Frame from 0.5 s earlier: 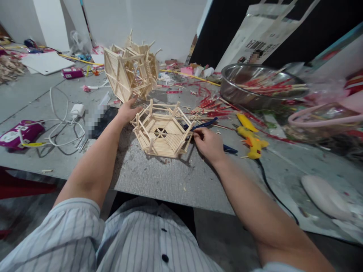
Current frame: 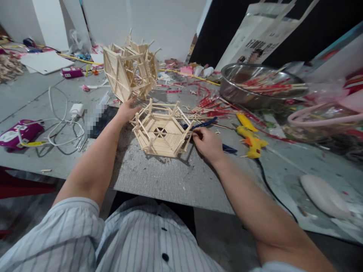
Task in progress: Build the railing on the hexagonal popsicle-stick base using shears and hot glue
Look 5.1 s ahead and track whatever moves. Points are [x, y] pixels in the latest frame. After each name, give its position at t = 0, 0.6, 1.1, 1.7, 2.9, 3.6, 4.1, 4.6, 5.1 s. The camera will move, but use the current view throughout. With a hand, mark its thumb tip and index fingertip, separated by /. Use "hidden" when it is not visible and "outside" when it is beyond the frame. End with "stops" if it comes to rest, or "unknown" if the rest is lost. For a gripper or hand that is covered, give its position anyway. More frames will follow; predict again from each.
hexagonal popsicle-stick base with railing: [162, 132] [162, 131] [162, 131] [162, 131] [163, 126] [158, 124] [152, 116] stops
left hand: [140, 108]/[137, 99] [138, 108]/[135, 99] [135, 106]/[131, 96] [125, 115]/[129, 110] [139, 122]/[134, 122] [132, 123]/[132, 124] [125, 119]/[126, 122] [120, 117]/[123, 120] [158, 122]/[149, 131]
right hand: [194, 134]/[191, 132] [192, 136]/[188, 133] [189, 137]/[187, 136] [185, 137]/[185, 134] [184, 139]/[182, 132] [182, 130]/[181, 131] [175, 119]/[174, 121] [197, 125]/[198, 120] [206, 130]/[205, 124]

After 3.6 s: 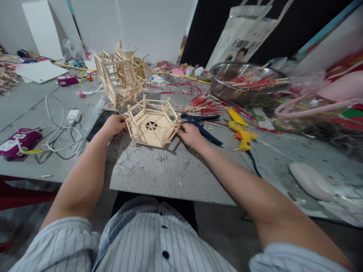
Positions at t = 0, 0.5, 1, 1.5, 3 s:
hexagonal popsicle-stick base with railing: [153, 125] [146, 118] stops
dark blue shears: [200, 124] [200, 124] [196, 120] [198, 121] [185, 101]
left hand: [129, 125]/[129, 127] [122, 122]/[123, 125] [116, 121]/[119, 123] [151, 123]/[144, 132] [177, 162]/[180, 158]
right hand: [177, 130]/[176, 130] [169, 120]/[169, 121] [191, 124]/[191, 119] [199, 127]/[198, 122] [187, 107]/[186, 103]

